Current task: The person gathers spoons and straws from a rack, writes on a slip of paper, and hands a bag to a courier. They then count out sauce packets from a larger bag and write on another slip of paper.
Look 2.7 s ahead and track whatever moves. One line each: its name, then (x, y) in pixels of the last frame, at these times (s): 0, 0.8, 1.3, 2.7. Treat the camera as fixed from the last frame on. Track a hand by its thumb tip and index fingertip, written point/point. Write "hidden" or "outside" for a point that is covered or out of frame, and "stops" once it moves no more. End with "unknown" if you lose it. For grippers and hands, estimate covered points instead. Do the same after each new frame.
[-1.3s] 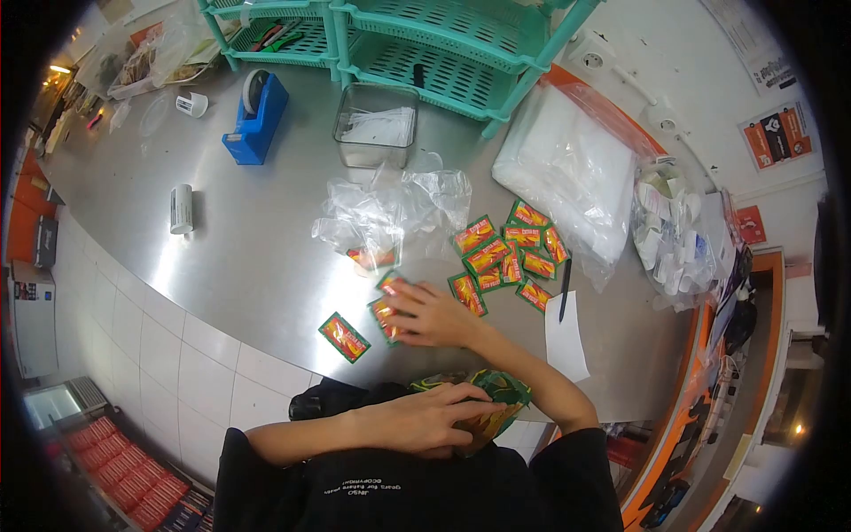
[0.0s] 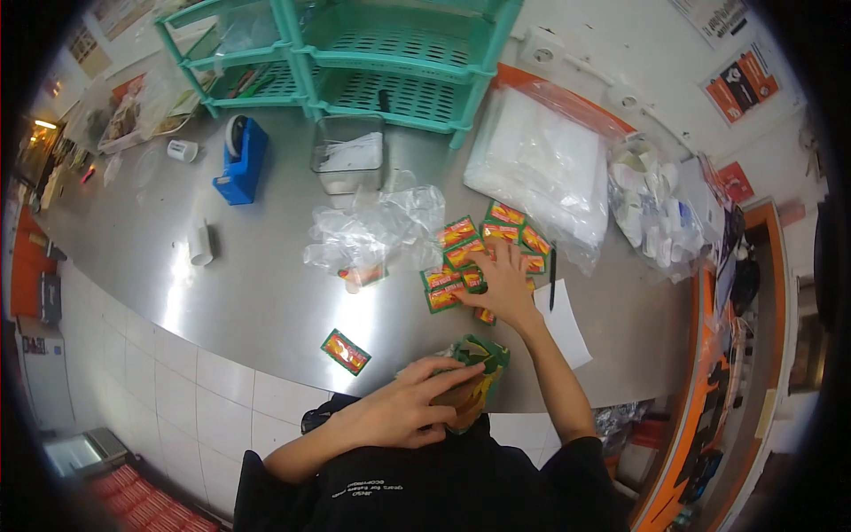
left hand: (440, 430)/(444, 419) (441, 436)/(449, 421) (443, 442)/(450, 427) (437, 364)/(428, 360)
right hand: (473, 283)/(470, 259) (366, 310)/(357, 280) (389, 298)/(377, 287) (463, 385)/(457, 379)

